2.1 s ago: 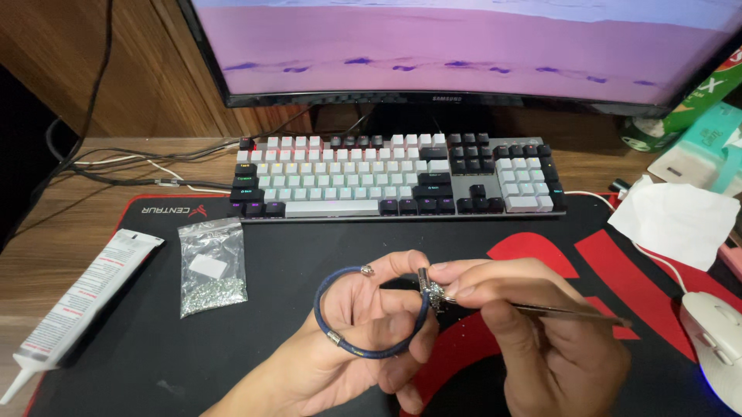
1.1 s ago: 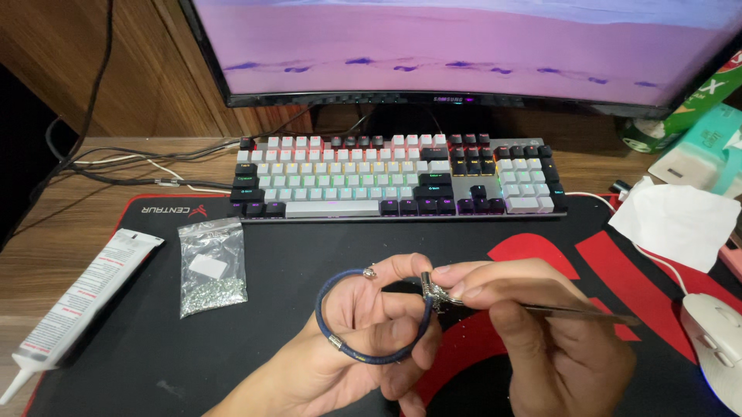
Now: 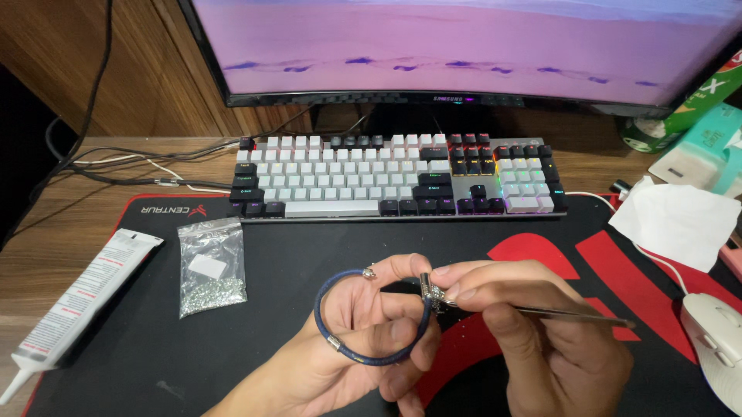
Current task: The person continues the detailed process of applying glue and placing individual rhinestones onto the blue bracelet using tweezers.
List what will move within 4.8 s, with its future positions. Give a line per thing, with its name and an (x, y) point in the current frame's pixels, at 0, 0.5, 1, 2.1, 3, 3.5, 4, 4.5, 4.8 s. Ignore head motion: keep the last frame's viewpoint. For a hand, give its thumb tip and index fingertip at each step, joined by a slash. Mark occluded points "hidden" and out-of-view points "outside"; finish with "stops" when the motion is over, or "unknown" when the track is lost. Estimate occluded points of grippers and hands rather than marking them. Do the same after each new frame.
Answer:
blue cord bracelet: (373, 316) (373, 316) (357, 273) (359, 266) (383, 280) (387, 283) (401, 303) (383, 288) (363, 265)
curved metal tweezers: (544, 312) (545, 311) (549, 257) (489, 315) (499, 322) (514, 329) (514, 299) (541, 278) (513, 289)
left hand: (407, 329)/(432, 273) (408, 328)/(431, 275) (403, 277)/(389, 231) (404, 271)/(392, 225) (424, 282)/(411, 244) (429, 284)/(413, 248) (444, 308)/(429, 262) (427, 287)/(413, 250) (405, 261)/(388, 230)
right hand: (500, 302)/(463, 302) (504, 306)/(467, 302) (519, 243)/(487, 244) (472, 316)/(467, 323) (478, 319)/(466, 314) (488, 319)/(483, 311) (493, 298)/(479, 307) (530, 277)/(513, 284) (495, 290)/(489, 309)

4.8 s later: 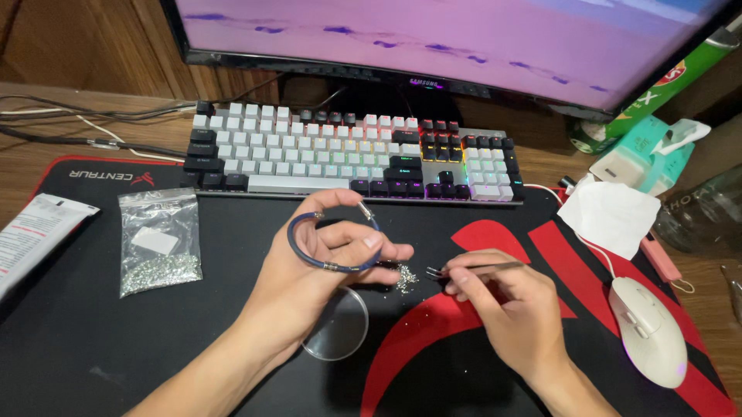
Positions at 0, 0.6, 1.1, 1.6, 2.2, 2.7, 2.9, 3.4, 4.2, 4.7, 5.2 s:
blue cord bracelet: (335, 240) (337, 242) (340, 245) (342, 246) (323, 225) (282, 196) (283, 194) (293, 199) stops
curved metal tweezers: (475, 269) (458, 274) (458, 275) (457, 274) (465, 277) (351, 299) (354, 295) (350, 295) (351, 295) (351, 297) (363, 294)
left hand: (380, 236)/(361, 206) (383, 239)/(365, 206) (386, 240)/(369, 208) (388, 242)/(371, 210) (365, 221)/(347, 190) (319, 186)/(302, 156) (318, 186)/(301, 154) (329, 192)/(310, 160) stops
right hand: (459, 270)/(452, 287) (444, 276)/(439, 279) (442, 278)/(436, 281) (439, 278)/(437, 284) (446, 275)/(445, 299) (330, 303)/(325, 305) (332, 297)/(328, 302) (331, 299)/(328, 301) (330, 299)/(327, 302) (330, 300)/(327, 303) (342, 298)/(336, 304)

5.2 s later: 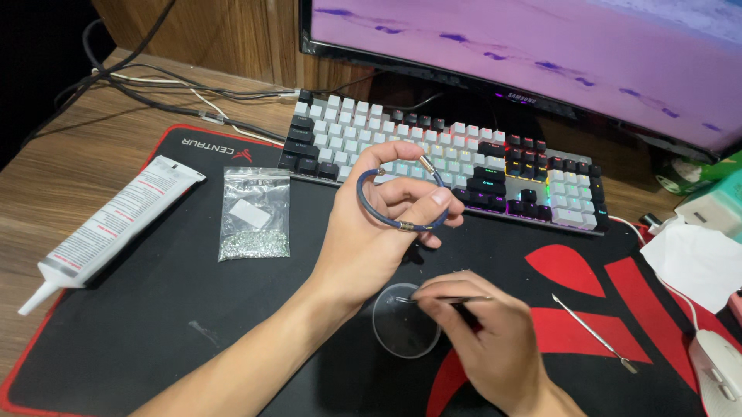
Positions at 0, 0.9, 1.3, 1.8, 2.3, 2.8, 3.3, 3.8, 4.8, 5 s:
blue cord bracelet: (403, 197) (462, 279) (462, 278) (461, 279) (461, 281) (464, 283) (464, 285) stops
curved metal tweezers: (446, 299) (582, 319) (579, 315) (575, 315) (582, 314) (589, 318) (598, 324) stops
left hand: (445, 196)/(421, 161) (515, 282)/(492, 233) (514, 282)/(489, 233) (513, 281)/(487, 231) (511, 283)/(488, 233) (513, 284)/(493, 235) (513, 286)/(493, 241) (515, 286)/(493, 241) stops
right hand: (426, 299)/(416, 303) (558, 290)/(545, 280) (552, 286)/(540, 280) (549, 287)/(538, 276) (553, 286)/(541, 279) (558, 287)/(548, 284) (565, 290)/(553, 290) stops

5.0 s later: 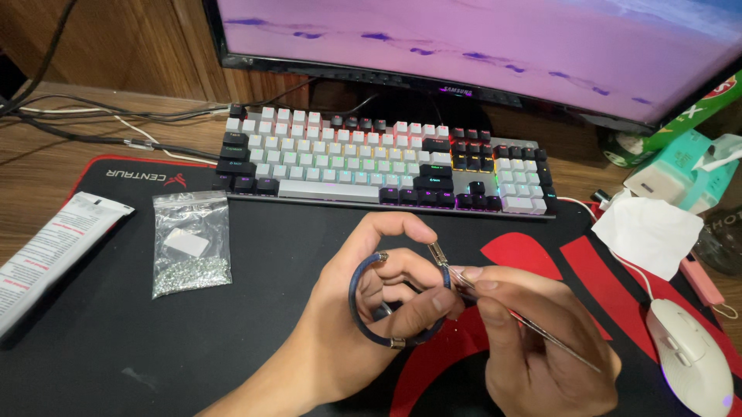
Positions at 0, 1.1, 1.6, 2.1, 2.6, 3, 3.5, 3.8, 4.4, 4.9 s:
blue cord bracelet: (400, 298) (402, 301) (403, 300) (408, 308) stops
curved metal tweezers: (524, 321) (528, 329) (528, 327) (556, 327) (550, 331) (549, 334) (548, 333) (547, 333) (547, 334) (555, 336)
left hand: (449, 292)/(428, 245) (452, 302)/(432, 246) (452, 300)/(432, 245) (456, 308)/(438, 253) (455, 316)/(438, 253) stops
right hand: (492, 290)/(482, 285) (497, 297)/(488, 294) (490, 291)/(483, 290) (528, 303)/(513, 294) (520, 302)/(510, 298) (516, 307)/(506, 300) (514, 304)/(501, 299) (512, 304)/(501, 298) (511, 306)/(502, 296) (525, 312)/(511, 300)

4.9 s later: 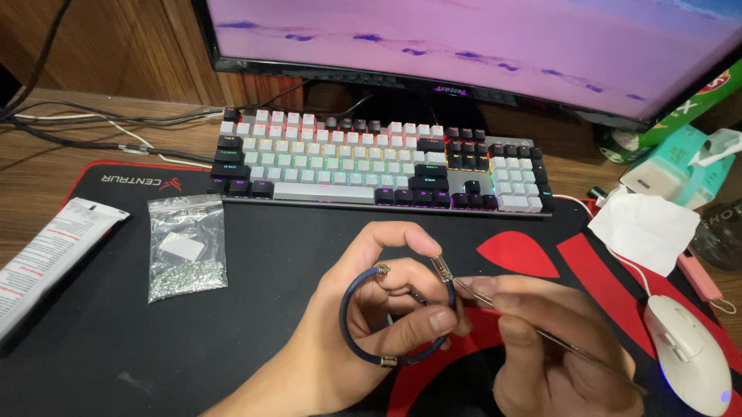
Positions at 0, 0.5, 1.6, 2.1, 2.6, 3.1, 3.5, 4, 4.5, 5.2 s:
blue cord bracelet: (398, 314) (399, 314) (399, 316) (398, 314) (391, 310) (367, 287) (373, 288) (386, 305) stops
curved metal tweezers: (547, 335) (544, 332) (544, 335) (541, 334) (552, 335) (567, 331) (564, 331) (570, 330) (567, 321) (561, 319)
left hand: (449, 317)/(433, 254) (451, 319)/(432, 256) (448, 317)/(433, 257) (450, 319)/(431, 256) (445, 317)/(427, 252) (404, 293)/(417, 239) (403, 294)/(427, 303) (436, 318)/(441, 257) (445, 327)/(451, 275) (444, 328)/(451, 267)
right hand: (516, 311)/(503, 300) (510, 305)/(499, 299) (509, 307)/(501, 299) (508, 311)/(491, 299) (517, 307)/(505, 298) (535, 307)/(515, 292) (533, 303)/(513, 298) (539, 305)/(520, 301) (538, 310)/(520, 302) (534, 304)/(512, 298)

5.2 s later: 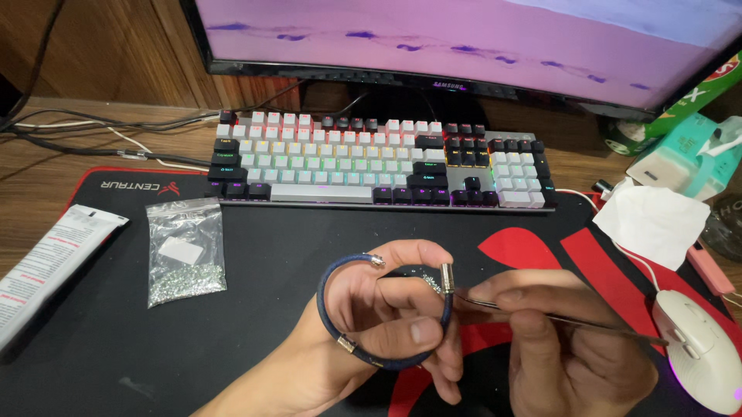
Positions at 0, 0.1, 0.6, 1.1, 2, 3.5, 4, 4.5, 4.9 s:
blue cord bracelet: (385, 310) (384, 310) (384, 312) (381, 307) (373, 283) (435, 329) (369, 287) (361, 285) (389, 299)
curved metal tweezers: (560, 319) (559, 319) (556, 319) (596, 316) (545, 293) (568, 281) (563, 295) (565, 299) (570, 341)
left hand: (439, 330)/(448, 267) (440, 329)/(448, 274) (441, 329)/(446, 265) (442, 328)/(444, 326) (431, 284)/(409, 228) (431, 301)/(448, 261) (426, 295)/(425, 229) (416, 299)/(428, 225) (441, 322)/(462, 252)
right hand: (532, 304)/(510, 297) (529, 302)/(509, 301) (528, 306)/(507, 297) (575, 308)/(553, 297) (524, 288)/(504, 273) (540, 266)/(512, 261) (539, 285)/(516, 272) (539, 291)/(518, 276) (539, 314)/(518, 321)

